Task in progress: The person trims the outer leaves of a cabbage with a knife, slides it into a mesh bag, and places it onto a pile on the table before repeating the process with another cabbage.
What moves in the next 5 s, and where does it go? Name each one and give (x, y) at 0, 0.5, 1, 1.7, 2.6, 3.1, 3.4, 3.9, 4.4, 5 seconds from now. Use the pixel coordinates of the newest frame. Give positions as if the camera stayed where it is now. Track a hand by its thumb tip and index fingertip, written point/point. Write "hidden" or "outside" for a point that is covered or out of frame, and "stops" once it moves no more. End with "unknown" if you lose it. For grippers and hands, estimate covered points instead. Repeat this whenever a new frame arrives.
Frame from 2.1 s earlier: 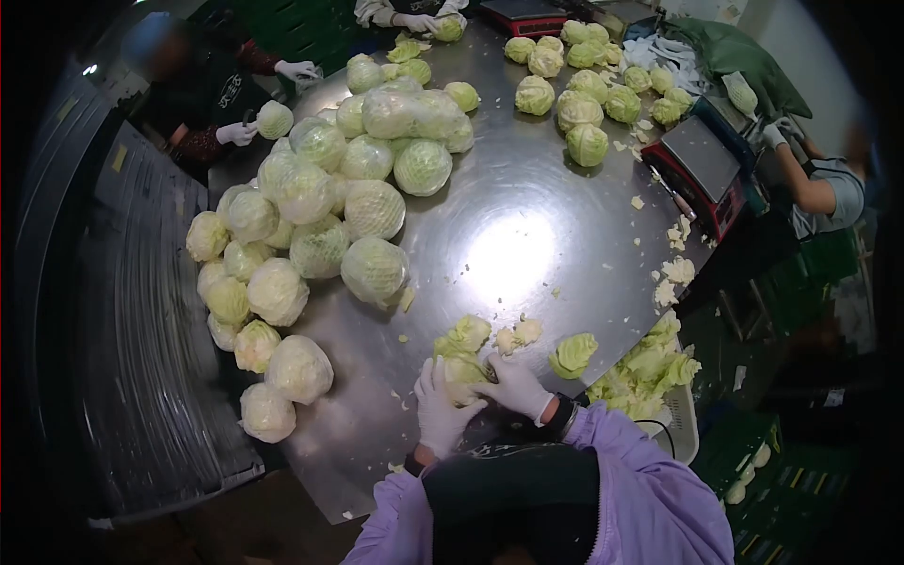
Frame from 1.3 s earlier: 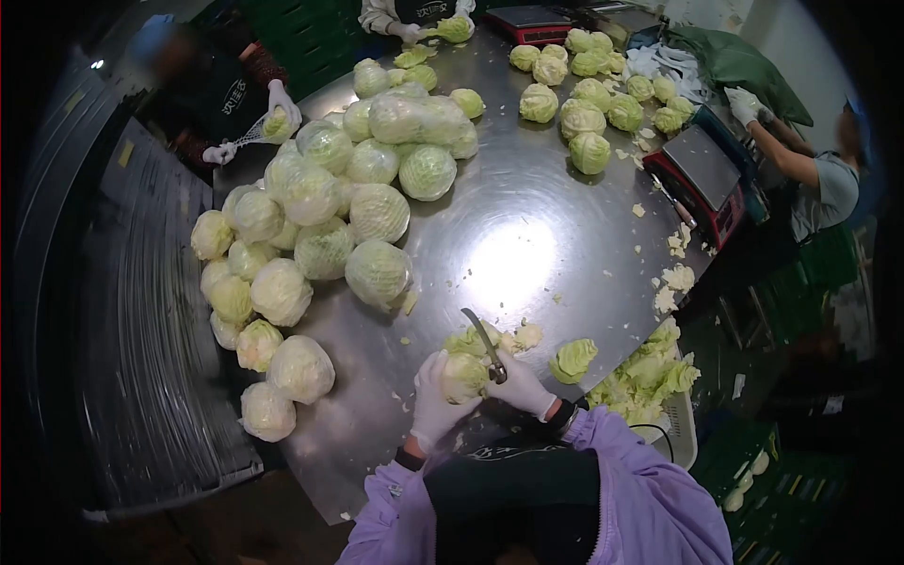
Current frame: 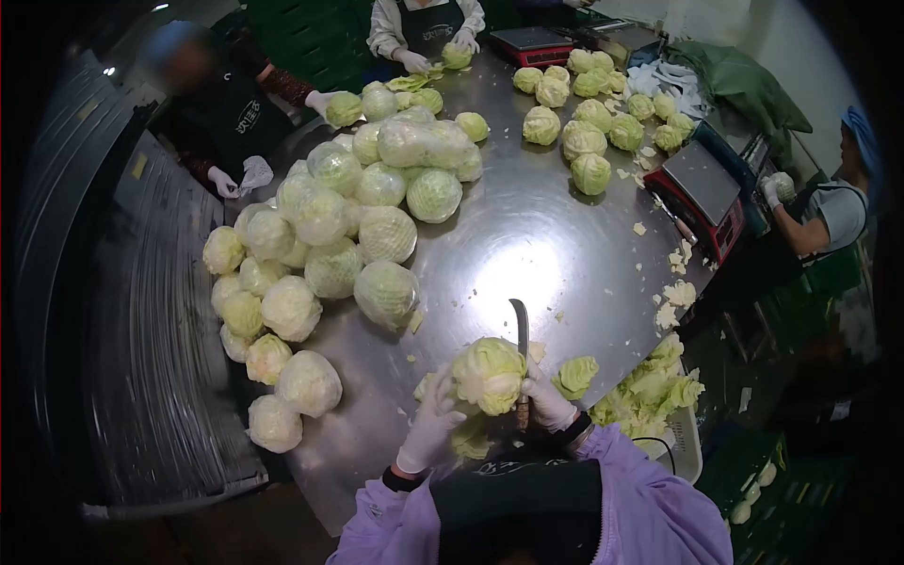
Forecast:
curved knife: (523, 346) (479, 377) (488, 336) (487, 360) (495, 358) (484, 372) (512, 350) (489, 337) (531, 356) (540, 370)
pale green cabbage: (489, 374) (473, 387) (478, 383) (473, 378) (467, 376) (462, 379) (453, 386) (470, 382) (416, 379) (517, 368)
left hand: (481, 421)/(441, 360) (490, 403)/(460, 376) (493, 406)/(457, 367) (494, 403)/(456, 377) (473, 418)/(456, 384) (475, 410)/(438, 386) (465, 419)/(448, 390) (470, 423)/(449, 373) (378, 387)/(415, 364) (496, 398)/(473, 356)
right hand: (517, 374)/(502, 352) (494, 390)/(495, 365) (499, 350)/(501, 345) (493, 383)/(500, 357) (485, 390)/(493, 356) (480, 403)/(479, 387) (498, 385)/(498, 378) (478, 366)/(482, 359) (519, 390)/(524, 376) (552, 357)/(526, 350)

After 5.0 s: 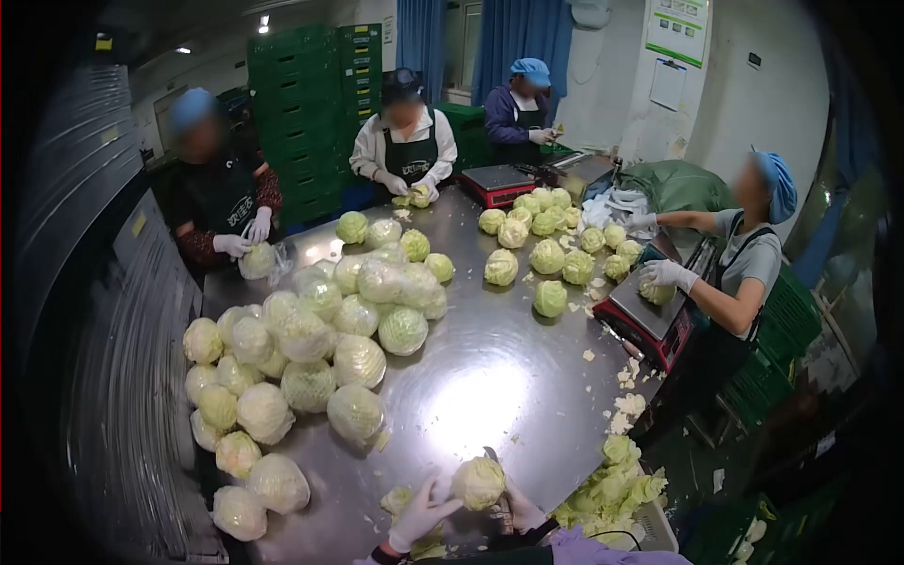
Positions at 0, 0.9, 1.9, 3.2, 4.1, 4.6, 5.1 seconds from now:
curved knife: (499, 480) hidden (477, 451) (463, 507) (469, 478) (447, 483) (457, 481)
pale green cabbage: (477, 483) (530, 309) stops
yellow-green cabbage: (218, 407) (218, 407) (243, 401) (441, 505) (446, 503) (436, 510) (411, 518)
left hand: (459, 504)/(437, 470) (369, 495)/(361, 466) (252, 424)/(219, 380) (466, 519)/(426, 494) (458, 515)/(424, 485) (449, 527)/(412, 494) (425, 533)/(404, 502)
right hand: (508, 469)/(485, 465) (571, 449)/(569, 446) (467, 473)/(460, 466) (474, 523)/(479, 518) (476, 495)/(476, 491) (442, 512)/(447, 492) (460, 505)/(456, 497)

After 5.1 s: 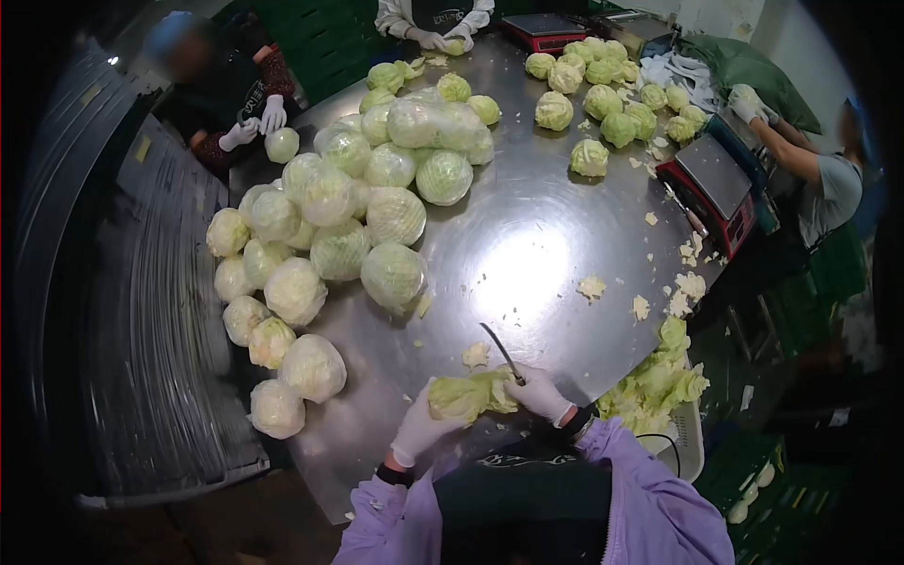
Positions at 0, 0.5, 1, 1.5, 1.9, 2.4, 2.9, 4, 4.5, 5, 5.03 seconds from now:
curved knife: (504, 355) (601, 350) (507, 363) (552, 347) (515, 341) (479, 339) (479, 347) (510, 335) (506, 339) (485, 342) (497, 336)
yellow-green cabbage: (452, 398) (512, 394) (508, 396) (483, 380) (481, 366) (479, 358) (481, 356) (489, 364) (485, 363) (480, 354) (481, 355)
left hand: (465, 419)/(445, 379) (511, 417)/(511, 369) (499, 420)/(498, 369) (463, 388)/(479, 365) (451, 371)/(475, 358) (469, 369)/(474, 346) (473, 367)/(485, 342) (452, 357)/(484, 350) (460, 357)/(484, 345) (448, 350)/(480, 340) (448, 350)/(480, 341)
right hand: (505, 384)/(501, 374) (585, 397)/(600, 362) (514, 404)/(528, 376) (545, 378)/(538, 359) (520, 362)/(522, 328) (504, 360)/(501, 330) (499, 372)/(506, 326) (513, 350)/(512, 312) (512, 347)/(509, 329) (501, 361)/(500, 323) (503, 358)/(501, 323)

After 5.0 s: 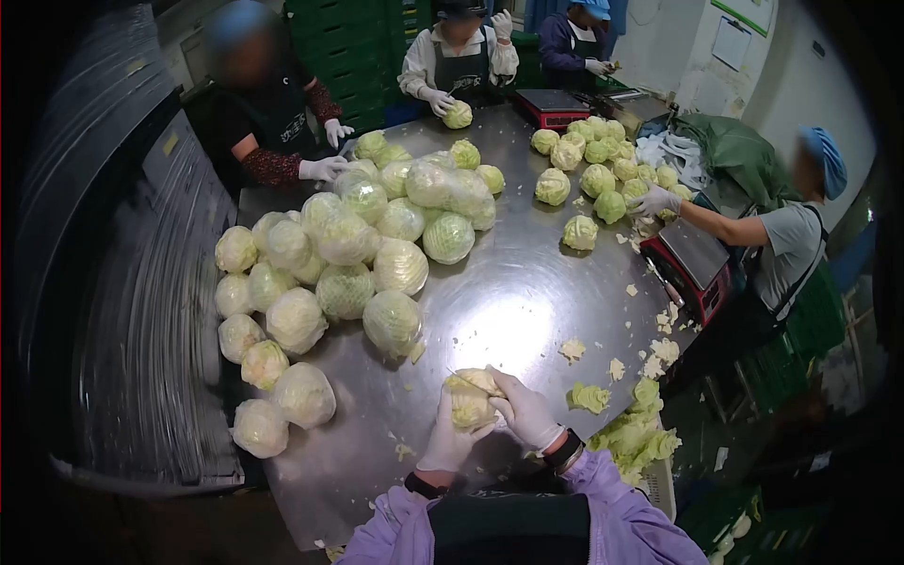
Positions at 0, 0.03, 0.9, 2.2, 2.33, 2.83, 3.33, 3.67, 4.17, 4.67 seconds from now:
curved knife: (477, 386) (489, 381) (459, 395) (517, 356) (549, 337) (638, 383) (581, 419) (564, 402) (592, 330) (562, 352)
yellow-green cabbage: (470, 397) (472, 398) (464, 398) (463, 419) (465, 419) (486, 420) (494, 446) (515, 416) (596, 278) (625, 228)
left hand: (443, 390)/(471, 385) (443, 391)/(471, 386) (454, 401)/(464, 390) (463, 421)/(465, 398) (457, 419)/(466, 388) (464, 392)/(489, 381) (490, 429)/(513, 424) (496, 394)/(508, 387) (324, 396)/(321, 389) (277, 357)/(243, 351)
right hand: (491, 403)/(493, 370) (493, 401)/(493, 370) (481, 413)/(485, 374) (509, 380)/(509, 383) (533, 356)/(531, 364) (618, 418)/(631, 391) (575, 451)/(581, 433) (557, 429)/(549, 411) (605, 303)/(590, 302) (618, 392)/(627, 373)

